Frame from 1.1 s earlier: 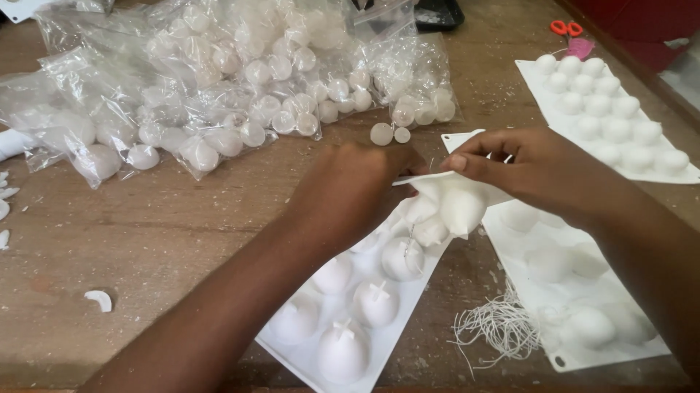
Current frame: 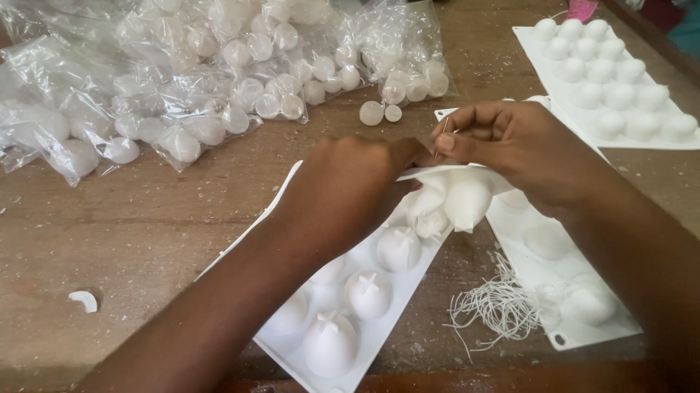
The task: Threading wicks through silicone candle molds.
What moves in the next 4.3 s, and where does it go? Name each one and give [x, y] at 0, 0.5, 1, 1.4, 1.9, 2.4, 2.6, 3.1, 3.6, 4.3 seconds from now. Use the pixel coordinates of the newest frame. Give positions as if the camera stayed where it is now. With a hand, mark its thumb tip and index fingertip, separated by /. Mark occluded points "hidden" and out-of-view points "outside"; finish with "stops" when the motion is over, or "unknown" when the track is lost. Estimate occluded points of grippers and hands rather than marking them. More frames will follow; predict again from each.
white silicone mold with pointed cavities: [345, 267] [348, 267] [349, 267] [349, 268] [341, 264] [337, 251] [337, 252] [335, 254] [335, 251] [320, 245]
long metal needle: [440, 140] [454, 131] [467, 120] [511, 79] hidden hidden hidden hidden hidden hidden
white cotton wick: [412, 235] [415, 229] [438, 165] [440, 161] hidden hidden hidden hidden hidden hidden
left hand: [416, 186]/[421, 167] [417, 181]/[423, 163] [420, 187]/[422, 169] [418, 191]/[425, 173] [398, 164]/[400, 140] [396, 123]/[391, 115] [392, 125]/[386, 119] [388, 123]/[378, 118] [382, 121]/[376, 117] [351, 111]/[342, 91]
right hand: [444, 145]/[437, 141] [470, 111]/[465, 107] [496, 86]/[491, 89] [556, 52]/[549, 57] [478, 191]/[474, 157] [423, 189]/[435, 161] [424, 181]/[431, 165] [413, 177]/[430, 168] [429, 189]/[444, 174] [514, 109]/[469, 128]

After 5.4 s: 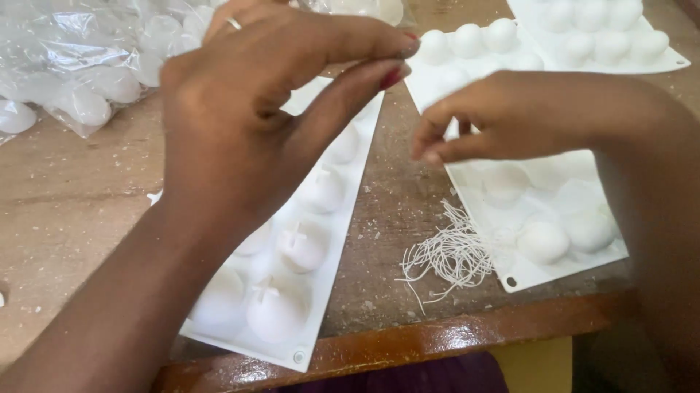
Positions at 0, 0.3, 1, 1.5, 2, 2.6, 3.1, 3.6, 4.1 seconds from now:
long metal needle: hidden hidden hidden [398, 143] [416, 117] [389, 185] [382, 134] [372, 106] hidden
white cotton wick: hidden hidden hidden [449, 161] [405, 202] [405, 114] [458, 81] [461, 123] [415, 151]
left hand: [384, 88]/[393, 67] [396, 116]/[398, 92] [403, 129]/[404, 81] [413, 156]/[409, 135] [423, 157]/[424, 136] [418, 144]/[390, 125] [396, 127]/[389, 117] [400, 116]/[382, 86] [418, 149]/[407, 120]
right hand: [427, 140]/[408, 142] [470, 206]/[467, 197] [477, 178]/[479, 169] [461, 162]/[448, 154] [438, 185]/[442, 173] [441, 106]/[432, 96] [512, 67]/[503, 63] [500, 88]/[498, 76] [444, 109]/[439, 102]

